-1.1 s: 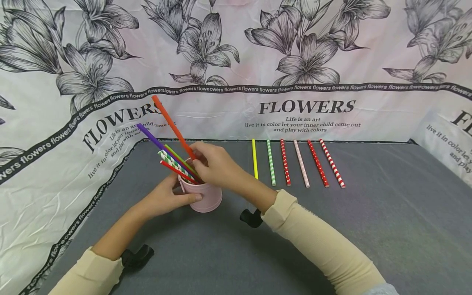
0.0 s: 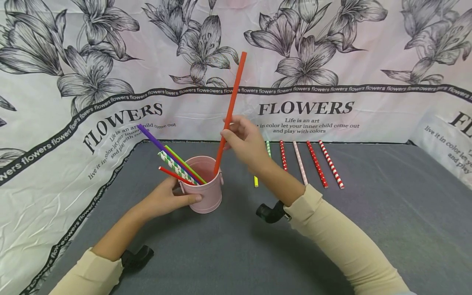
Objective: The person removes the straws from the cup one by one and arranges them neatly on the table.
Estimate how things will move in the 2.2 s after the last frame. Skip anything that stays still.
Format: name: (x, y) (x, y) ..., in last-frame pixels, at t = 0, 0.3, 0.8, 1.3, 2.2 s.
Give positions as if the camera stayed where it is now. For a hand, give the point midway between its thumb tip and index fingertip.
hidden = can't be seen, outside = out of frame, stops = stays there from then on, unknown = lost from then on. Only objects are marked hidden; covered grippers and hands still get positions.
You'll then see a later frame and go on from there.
thick orange straw: (229, 117) (241, 113) (258, 123) (277, 129) (308, 132)
right hand: (226, 127) (237, 124) (256, 130) (278, 130) (309, 131)

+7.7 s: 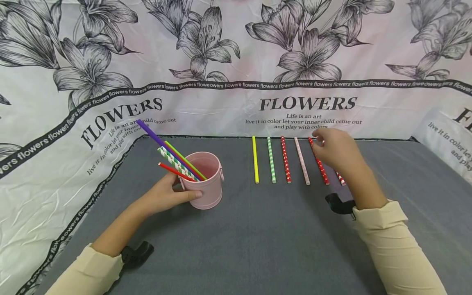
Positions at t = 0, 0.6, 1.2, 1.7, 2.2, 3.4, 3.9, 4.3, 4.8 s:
thick purple straw: (169, 150) (169, 150) (169, 150) (169, 150) (171, 149) (172, 142) (182, 134) (190, 122) (206, 112)
right hand: (316, 140) (258, 143) (208, 161) (192, 168) (192, 168) (192, 164) (194, 155) (199, 144) (210, 134)

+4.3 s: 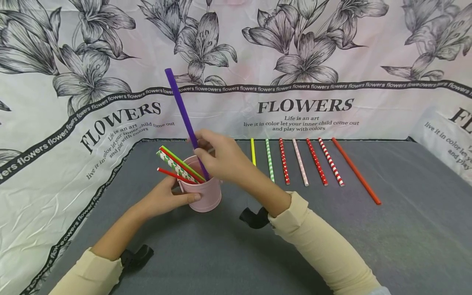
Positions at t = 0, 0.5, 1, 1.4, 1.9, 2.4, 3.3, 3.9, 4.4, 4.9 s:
thick purple straw: (188, 125) (204, 115) (239, 97) (253, 110) (271, 123) (290, 130) (318, 142) (334, 153) (344, 159) (357, 166)
right hand: (197, 147) (208, 137) (234, 120) (254, 115) (273, 121) (293, 126) (319, 138) (334, 148) (343, 155) (356, 160)

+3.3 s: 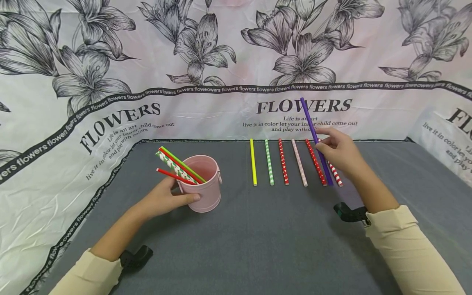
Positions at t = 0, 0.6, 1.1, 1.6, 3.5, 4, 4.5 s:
thick purple straw: (316, 142) (332, 153) (343, 159) (355, 166) hidden hidden hidden
right hand: (318, 138) (333, 148) (342, 154) (355, 160) unknown

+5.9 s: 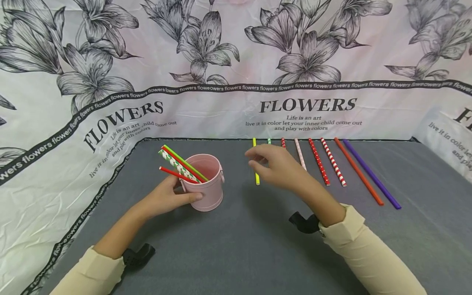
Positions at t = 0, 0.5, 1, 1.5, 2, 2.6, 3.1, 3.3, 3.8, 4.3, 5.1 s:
white straw with small dots: (182, 168) (182, 168) (182, 168) (182, 168) (181, 168) (181, 168) (185, 162) (188, 157) (203, 144) (229, 133) (246, 159)
right hand: (252, 161) (213, 165) (194, 172) (194, 172) (194, 174) (194, 176) (190, 167) (192, 158) (207, 133) (235, 117) (252, 141)

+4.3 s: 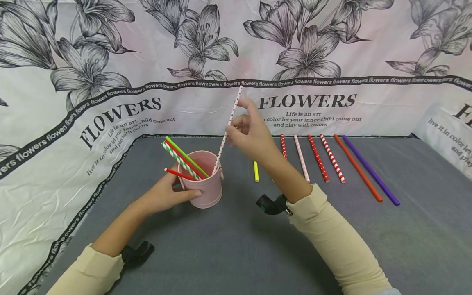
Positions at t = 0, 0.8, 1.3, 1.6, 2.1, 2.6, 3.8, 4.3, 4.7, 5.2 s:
white straw with small dots: (228, 129) (246, 156) (253, 182) (256, 193) (258, 213) (259, 223) stops
right hand: (234, 114) (252, 138) (259, 163) (260, 173) (259, 189) (259, 211) (252, 195) (215, 161) (199, 159) (196, 162)

